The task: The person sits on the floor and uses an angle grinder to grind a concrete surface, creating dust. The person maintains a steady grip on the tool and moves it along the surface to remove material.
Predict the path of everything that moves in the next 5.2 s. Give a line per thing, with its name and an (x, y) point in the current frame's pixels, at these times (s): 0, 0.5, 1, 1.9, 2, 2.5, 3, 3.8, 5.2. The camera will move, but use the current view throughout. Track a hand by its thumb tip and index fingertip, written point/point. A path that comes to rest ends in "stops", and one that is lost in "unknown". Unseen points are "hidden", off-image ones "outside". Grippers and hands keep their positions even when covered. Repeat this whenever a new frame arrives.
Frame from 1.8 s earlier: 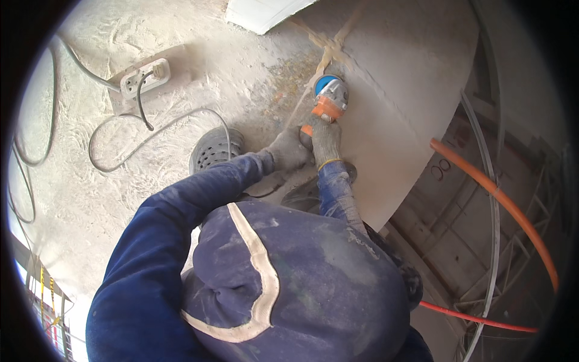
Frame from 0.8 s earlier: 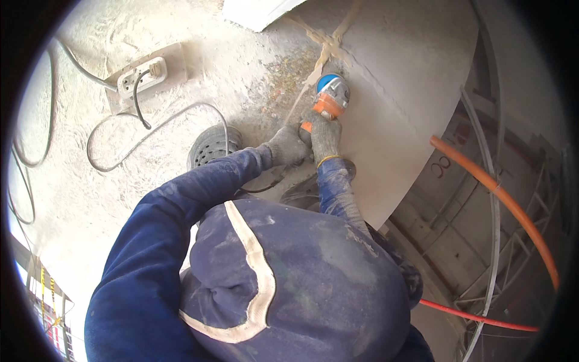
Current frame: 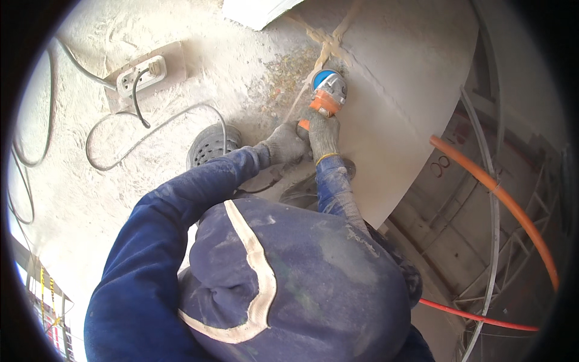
orange angle grinder: (325, 102) (330, 107) (326, 102) (327, 103) (327, 100) (393, 114) (368, 102) (316, 101) (322, 96)
left hand: (315, 152)/(312, 137) (317, 154)/(314, 140) (310, 148)/(308, 136) (314, 152)/(311, 139) (313, 152)/(311, 138) (347, 172)/(349, 147) (327, 150)/(329, 129) (307, 149)/(303, 131) (307, 129)/(304, 128)
right hand: (304, 111)/(312, 113) (309, 112)/(318, 112) (306, 109)/(313, 110) (307, 109)/(313, 111) (308, 108)/(313, 110) (376, 116)/(367, 108) (356, 102)/(345, 97) (302, 109)/(306, 108) (304, 105)/(306, 101)

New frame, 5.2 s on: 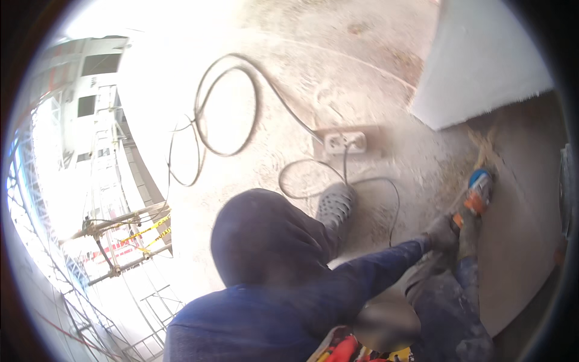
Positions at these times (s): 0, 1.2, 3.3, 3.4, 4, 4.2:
left hand: (457, 229)/(455, 228) (458, 235)/(457, 226) (452, 251)/(453, 237) stops

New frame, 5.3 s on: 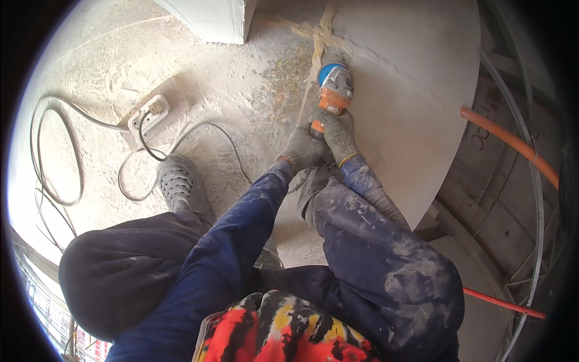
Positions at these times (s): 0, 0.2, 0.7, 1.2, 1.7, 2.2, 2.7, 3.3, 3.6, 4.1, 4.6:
left hand: (329, 148)/(325, 138) (330, 149)/(326, 139) (329, 152)/(324, 140) (328, 150)/(324, 138) (328, 151)/(323, 140) (328, 151)/(324, 137) (329, 146)/(323, 137) (331, 145)/(326, 134) (333, 147)/(328, 135) (331, 143)/(327, 137) (330, 133)/(328, 127)

